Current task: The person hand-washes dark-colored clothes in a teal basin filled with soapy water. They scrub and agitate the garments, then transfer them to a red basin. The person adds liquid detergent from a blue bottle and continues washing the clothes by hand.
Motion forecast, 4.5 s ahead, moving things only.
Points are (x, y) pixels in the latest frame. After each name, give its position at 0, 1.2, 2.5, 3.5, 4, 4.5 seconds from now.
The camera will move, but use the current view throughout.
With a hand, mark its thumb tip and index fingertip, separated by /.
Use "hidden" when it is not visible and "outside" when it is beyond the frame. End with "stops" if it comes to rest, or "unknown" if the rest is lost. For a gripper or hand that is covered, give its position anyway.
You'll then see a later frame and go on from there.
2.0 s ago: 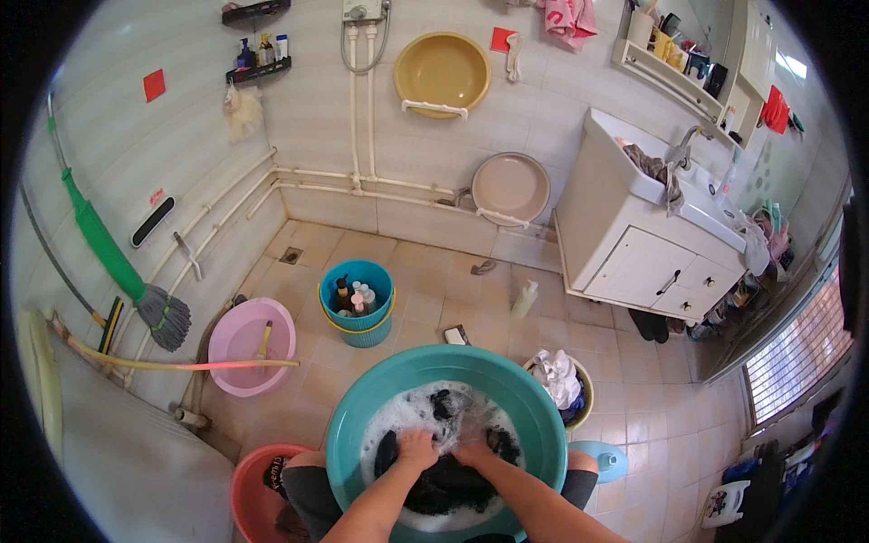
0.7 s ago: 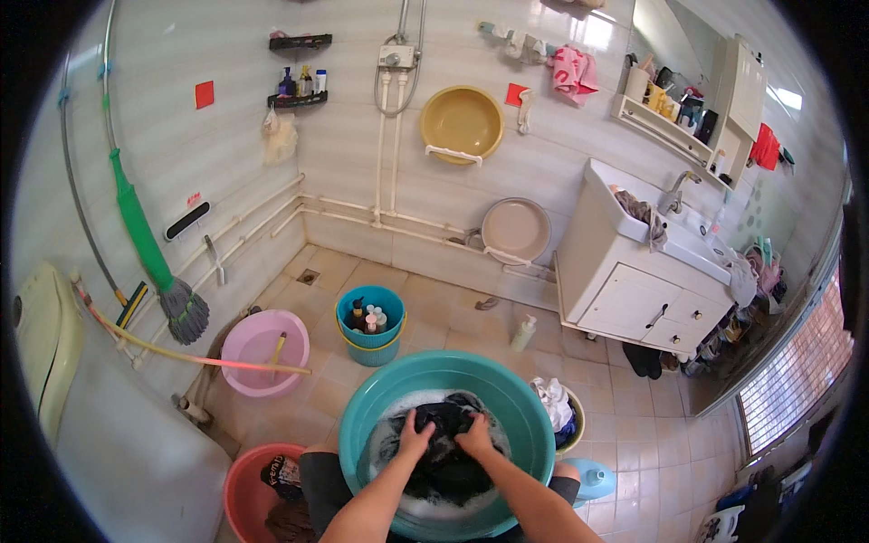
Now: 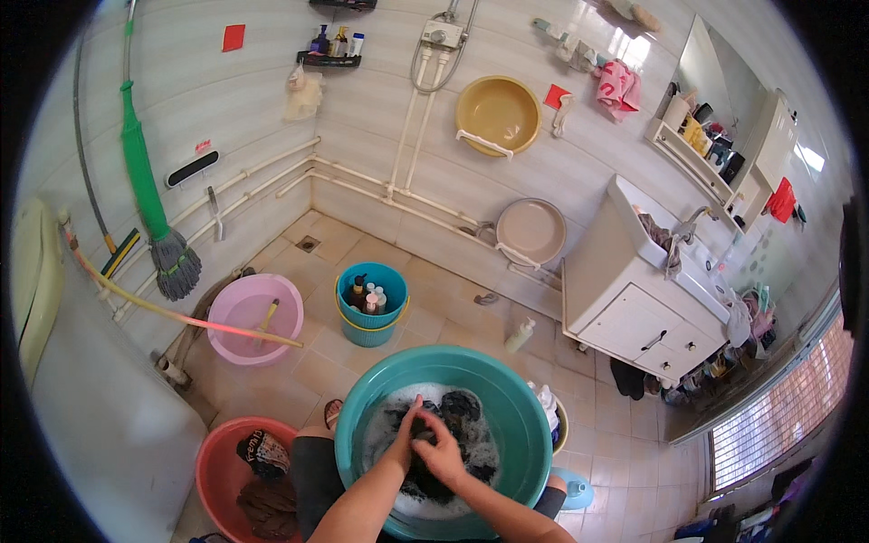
black garment: (437, 451) (441, 456) (434, 459) (446, 442) (448, 449) (453, 433)
left hand: (419, 403)/(435, 406) (428, 410)/(424, 414) (428, 413)/(437, 425) (448, 478)/(449, 438) (444, 458)/(449, 424) (523, 433)/(537, 409)
right hand: (420, 438)/(428, 414) (447, 430)/(458, 423) (434, 428)/(440, 425) (464, 491)/(462, 478) (554, 463)/(553, 449) (601, 493)/(601, 485)

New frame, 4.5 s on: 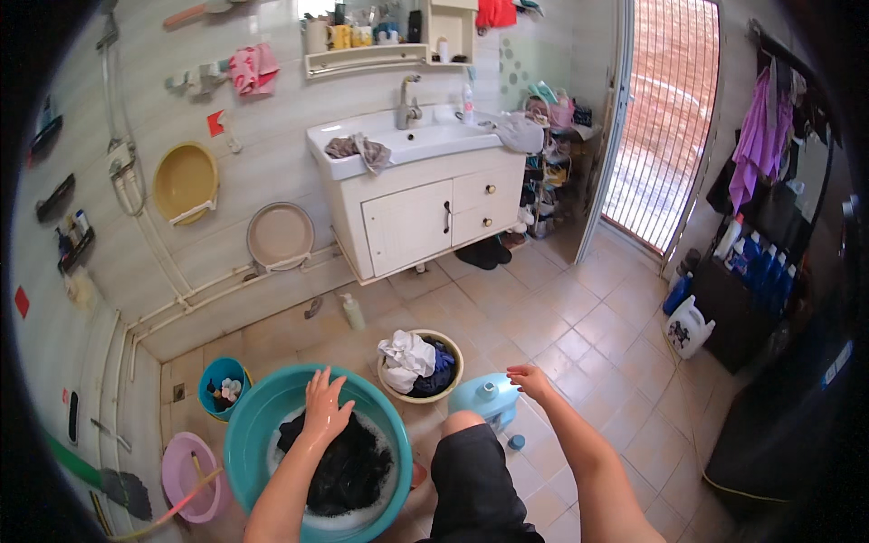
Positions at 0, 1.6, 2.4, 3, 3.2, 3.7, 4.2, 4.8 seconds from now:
light blue detergent bottle: (485, 400) (472, 437) (456, 409) (488, 381) (495, 352) (484, 337) (396, 393) (388, 453)
left hand: (351, 405)/(342, 379) (428, 426)/(429, 427) (449, 437)/(450, 438) (484, 405)/(492, 398) (461, 371)/(466, 373) (430, 364)/(467, 369) (359, 412)/(399, 410) (355, 442)/(393, 438)
right hand: (510, 376)/(506, 369) (498, 448)/(494, 445) (470, 402)/(463, 417) (501, 357)/(494, 375) (517, 318)/(507, 338) (519, 254)/(494, 284) (384, 314)/(380, 351) (318, 389)/(351, 414)

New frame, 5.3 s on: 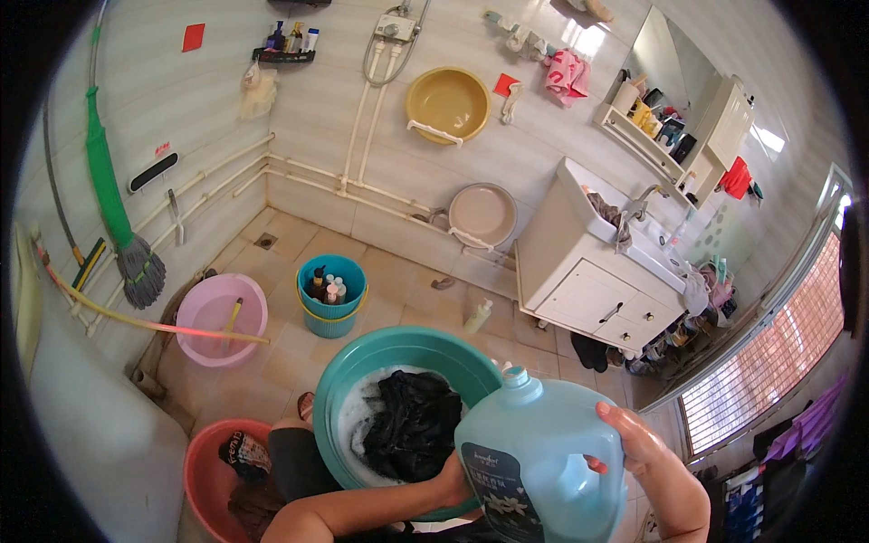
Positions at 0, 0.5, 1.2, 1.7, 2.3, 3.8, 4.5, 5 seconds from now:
light blue detergent bottle: (542, 462) (528, 450) (533, 449) (532, 446) (530, 447) (596, 440) (557, 445) (546, 460)
right hand: (603, 401)/(580, 432) (571, 392)/(562, 427) (561, 385)/(555, 425) (554, 382)/(552, 424) (549, 385)/(549, 424) (635, 418)/(618, 431) (576, 443)/(561, 449) (558, 467)/(542, 470)

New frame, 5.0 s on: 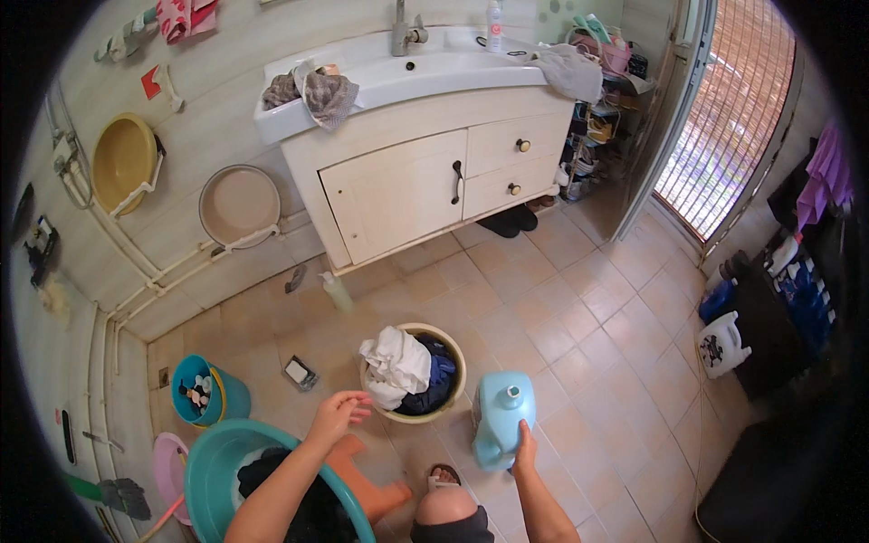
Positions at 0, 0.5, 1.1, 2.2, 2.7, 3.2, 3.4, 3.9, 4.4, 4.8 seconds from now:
black garment: (301, 500) (301, 500) (303, 503) (341, 474) (345, 474) (324, 506) (308, 520) (296, 515) (348, 511) (359, 513)
left hand: (354, 400)/(365, 396) (323, 435)/(326, 423) (264, 508)/(252, 490) (326, 525)/(301, 494) (320, 519)/(314, 504) (302, 520)/(288, 503) (289, 518)/(277, 503) (239, 506)/(233, 483) (317, 519)/(298, 491) (314, 504)/(306, 488)
right hand: (525, 422)/(515, 426) (521, 441)/(526, 447) (417, 432)/(413, 418) (324, 504)/(308, 471) (325, 498)/(320, 475) (293, 534)/(300, 529) (244, 534)/(253, 535) (276, 516)/(276, 508) (310, 505)/(291, 489) (312, 483)/(318, 474)

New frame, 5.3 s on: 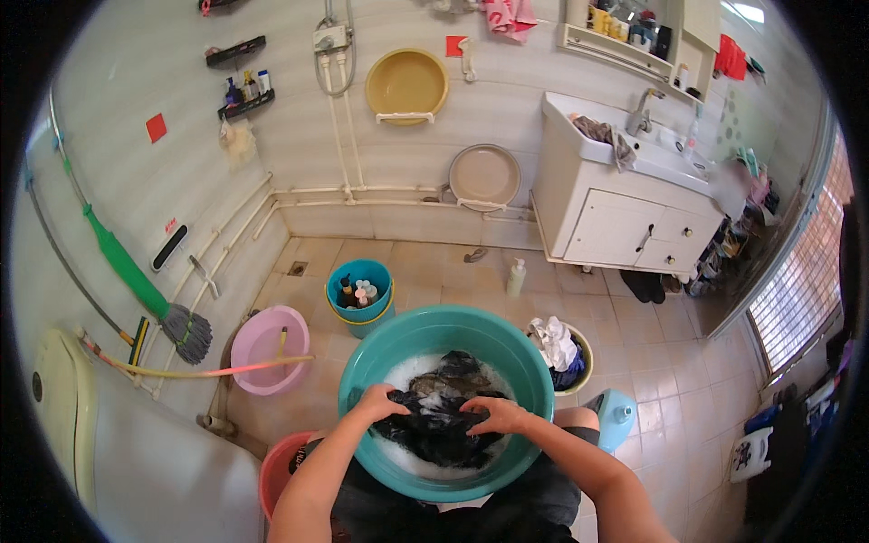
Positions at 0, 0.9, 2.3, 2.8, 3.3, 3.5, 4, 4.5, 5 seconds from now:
black garment: (440, 426) (454, 401) (456, 420) (451, 427) (447, 412) (457, 417) (466, 422) (464, 415) (453, 430)
left hand: (410, 412)/(400, 395) (393, 405)/(386, 382) (418, 378)/(440, 376) (421, 385)/(436, 382) (392, 371)/(396, 371) (418, 392)/(401, 381) (442, 398)/(436, 406) (442, 418)/(434, 399) (423, 378)/(439, 381)
right hand: (468, 431)/(465, 407) (511, 343)/(506, 327) (420, 411)/(426, 407) (434, 389)/(439, 387) (483, 368)/(488, 378) (479, 365)/(472, 373) (492, 384)/(495, 359) (506, 377)/(499, 371) (432, 389)/(438, 396)

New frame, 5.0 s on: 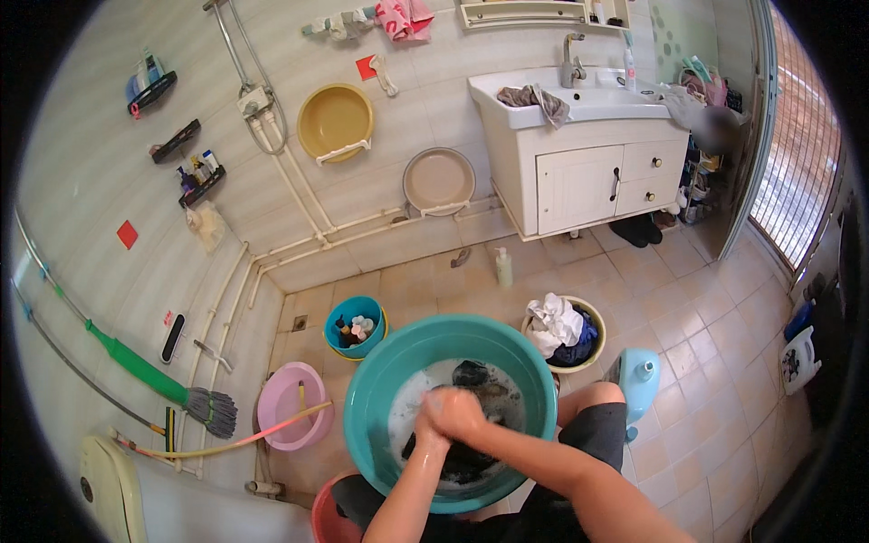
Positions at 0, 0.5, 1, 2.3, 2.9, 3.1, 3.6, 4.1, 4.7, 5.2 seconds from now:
black garment: (462, 437) (464, 438) (461, 430) (452, 425) (457, 435) (459, 431) (460, 432) (460, 439) (436, 416) (418, 402)
left hand: (421, 395)/(439, 393) (425, 395)/(441, 390) (422, 398)/(442, 398) (404, 405)/(414, 400) (418, 407)/(430, 409) (423, 397)/(441, 396) (414, 398)/(430, 406) (416, 398)/(432, 399) (349, 368)/(371, 363) (302, 358)/(323, 350)
right hand: (423, 404)/(434, 409) (432, 396)/(437, 403) (421, 427)/(426, 428) (459, 382)/(458, 378) (418, 426)/(426, 428) (450, 393)/(452, 395) (414, 436)/(423, 424) (440, 407)/(446, 407) (482, 403)/(477, 404) (481, 396)/(478, 390)

